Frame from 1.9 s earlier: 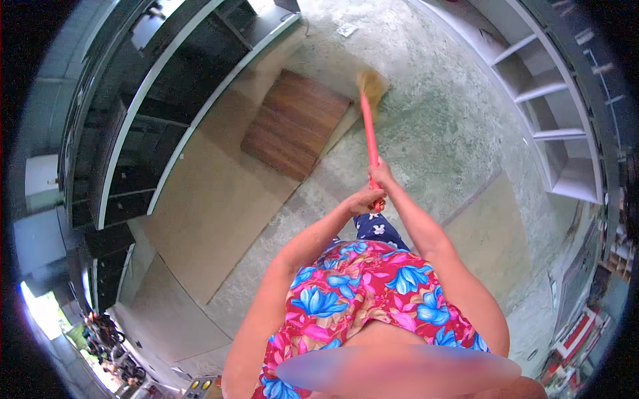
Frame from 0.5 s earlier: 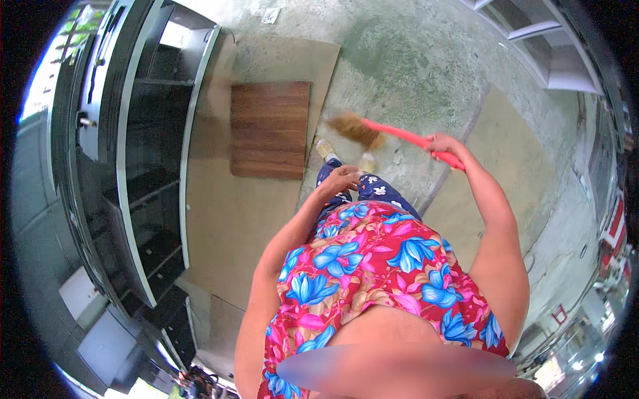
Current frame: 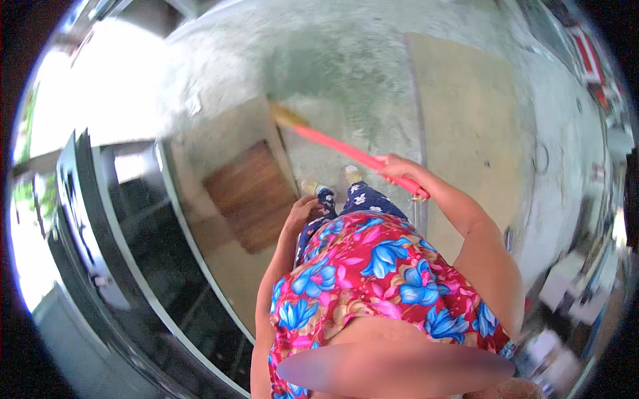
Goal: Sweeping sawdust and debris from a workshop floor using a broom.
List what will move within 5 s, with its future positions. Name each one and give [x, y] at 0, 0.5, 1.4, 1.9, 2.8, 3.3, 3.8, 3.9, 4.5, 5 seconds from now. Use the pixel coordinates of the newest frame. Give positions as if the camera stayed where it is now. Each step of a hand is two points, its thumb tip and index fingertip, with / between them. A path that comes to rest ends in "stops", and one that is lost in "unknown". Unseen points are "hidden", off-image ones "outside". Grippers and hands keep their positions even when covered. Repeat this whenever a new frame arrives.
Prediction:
red-handled straw broom: [337, 147] [379, 107] [409, 94] [472, 202] [413, 113] [403, 118] [454, 131] [453, 143] [369, 102] [384, 128]
left hand: [317, 201]/[320, 197] [338, 188]/[338, 187] [358, 179]/[355, 175] [310, 173]/[311, 174] [275, 171]/[276, 173] [286, 181]/[286, 181] [286, 188]/[286, 186] [272, 193]/[272, 191] [268, 209]/[268, 209] [267, 233]/[267, 232]
right hand: [379, 172]/[371, 160] [400, 144]/[397, 133] [441, 140]/[439, 125] [458, 227]/[456, 231] [418, 167]/[420, 158] [403, 145]/[402, 150] [449, 163]/[449, 163] [446, 162]/[446, 163] [373, 118]/[373, 123] [391, 153]/[392, 155]

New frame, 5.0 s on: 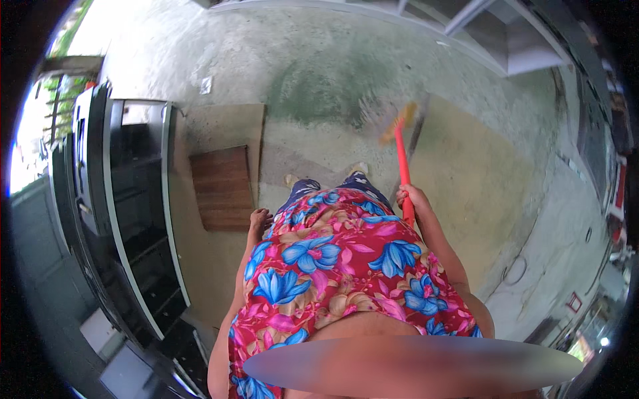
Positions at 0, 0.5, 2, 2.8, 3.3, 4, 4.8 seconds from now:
red-handled straw broom: [402, 160] [372, 120] [345, 145] [415, 141] [368, 126] [373, 146] [364, 146]
left hand: [267, 210]/[267, 209] [260, 219]/[259, 217] [312, 161]/[311, 158] [302, 163]/[303, 163] [303, 161]/[303, 163] [292, 169]/[292, 166] [284, 179]/[283, 177]
right hand: [400, 184]/[401, 186] [377, 156]/[380, 157] [381, 163]/[378, 161] [412, 187]/[418, 181] [364, 143]/[365, 147] [373, 161]/[376, 171] [364, 165]/[366, 171]

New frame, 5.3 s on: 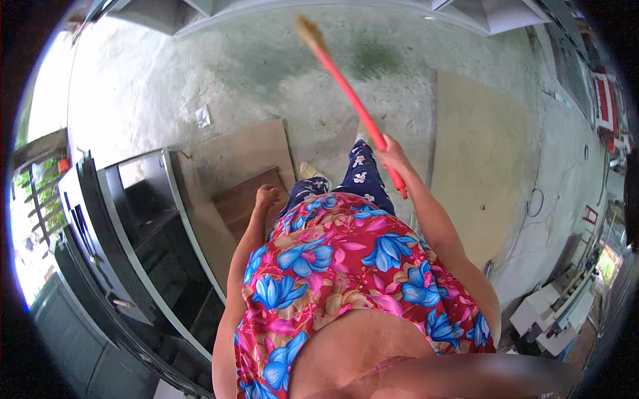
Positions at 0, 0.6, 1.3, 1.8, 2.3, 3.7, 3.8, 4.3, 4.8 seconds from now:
red-handled straw broom: [351, 97] [399, 129] [405, 115] [337, 117] [370, 117] [274, 136] [262, 128] [326, 163] [248, 138]
greenish sawdust pile: [324, 60] [235, 106] [235, 106] [235, 106] [235, 106] [235, 106] [232, 110] [213, 121] [199, 137]
left hand: [277, 188]/[276, 185] [268, 187]/[267, 185] [263, 200]/[261, 198] [265, 184]/[264, 179] [254, 191]/[253, 188] [262, 221]/[262, 218] [262, 220]/[262, 218] [262, 216]/[261, 213] [268, 230]/[269, 228]
right hand: [380, 151]/[380, 137] [383, 148]/[384, 153] [412, 161]/[415, 153] [348, 148]/[349, 144] [386, 163]/[387, 152] [287, 146]/[290, 150] [282, 141]/[284, 141] [337, 174]/[340, 177] [280, 152]/[281, 150]

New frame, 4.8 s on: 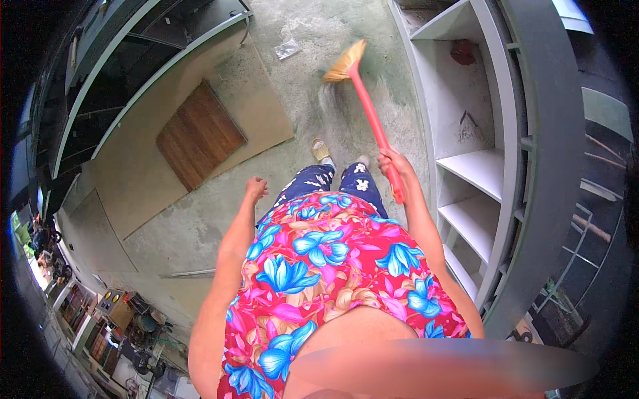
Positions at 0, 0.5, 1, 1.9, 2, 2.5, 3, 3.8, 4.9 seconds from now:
red-handled straw broom: [371, 115] [403, 200] [433, 123] [389, 122] [347, 140] [355, 155] [354, 143] [364, 110] [330, 110]
greenish sawdust pile: [344, 65] [447, 75] stops
left hand: [264, 182]/[263, 180] [272, 173]/[270, 171] [286, 174]/[284, 171] [283, 210]/[281, 206] [281, 211]/[280, 213] [282, 203]/[283, 203] [281, 197]/[281, 195] [295, 182]/[292, 178] [344, 177]/[346, 172]
right hand: [382, 151]/[382, 150] [404, 203]/[405, 205] [426, 145]/[427, 147] [397, 187]/[396, 181] [377, 196]/[373, 190] [383, 175]/[387, 177] [386, 182]/[384, 174] [384, 158]/[384, 144] [328, 144]/[330, 137]

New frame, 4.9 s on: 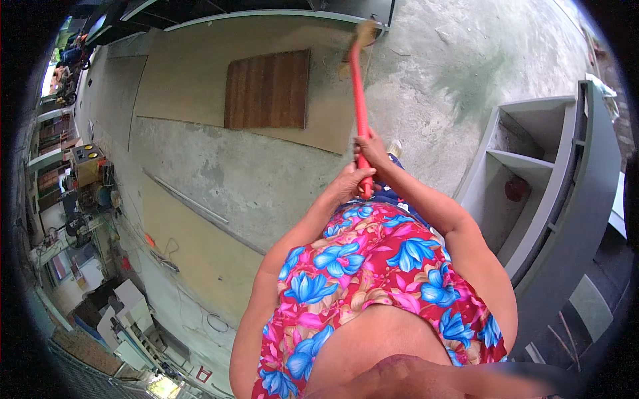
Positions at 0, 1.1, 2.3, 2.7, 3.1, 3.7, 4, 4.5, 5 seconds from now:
red-handled straw broom: [360, 106] [314, 107] [404, 110] [401, 133] [450, 114] [473, 108] [472, 147] [476, 152] [486, 152]
greenish sawdust pile: [474, 82] [474, 82] [474, 82] [474, 82] [474, 82] [483, 87] [556, 99] stops
left hand: [371, 168]/[372, 166] [350, 150]/[349, 151] [405, 169]/[402, 175] [405, 166]/[406, 170] [402, 164]/[402, 165] [400, 158]/[401, 157] [403, 137]/[404, 139] [409, 130]/[408, 132] [406, 127]/[405, 128]
right hand: [356, 139]/[358, 133] [325, 134]/[326, 132] [393, 143]/[397, 139] [423, 159]/[421, 156] [451, 155]/[454, 145] [473, 145]/[476, 136] [466, 190]/[468, 183] [472, 158]/[472, 162] [475, 171]/[475, 173]

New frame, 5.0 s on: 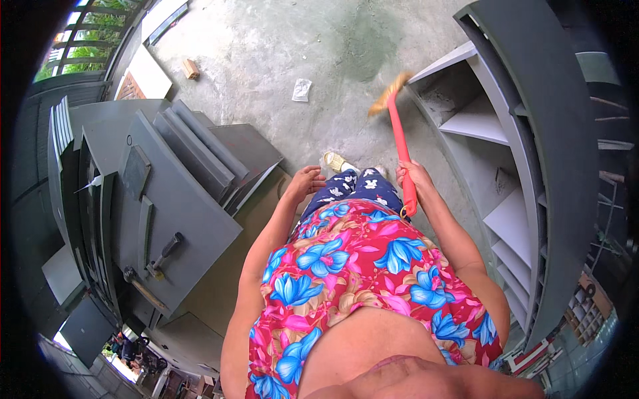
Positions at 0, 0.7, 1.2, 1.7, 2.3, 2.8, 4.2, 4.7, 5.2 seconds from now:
red-handled straw broom: [398, 135] [360, 127] [385, 101] [356, 159] [407, 92] [378, 99] [447, 52] [446, 104] [445, 43]
small clear plastic wrapper: [302, 90] [302, 90] [362, 63] hidden hidden hidden outside outside hidden
greenish sawdust pile: [364, 42] [364, 42] [364, 42] [364, 42] [364, 42] [364, 42] [364, 42] [364, 42] [459, 4]
left hand: [317, 171]/[320, 169] [320, 182]/[323, 179] [323, 175]/[325, 172] [320, 174]/[321, 172] [331, 165]/[333, 163] [391, 129]/[391, 132] [423, 121]/[416, 118] [442, 109]/[436, 110] [420, 104]/[405, 87]
right hand: [399, 158]/[401, 160] [383, 166]/[381, 159] [400, 133]/[401, 132] [391, 180]/[387, 175] [421, 133]/[424, 121] [399, 124]/[399, 125] [412, 88]/[412, 91] [416, 99]/[411, 99] [417, 73]/[416, 74]

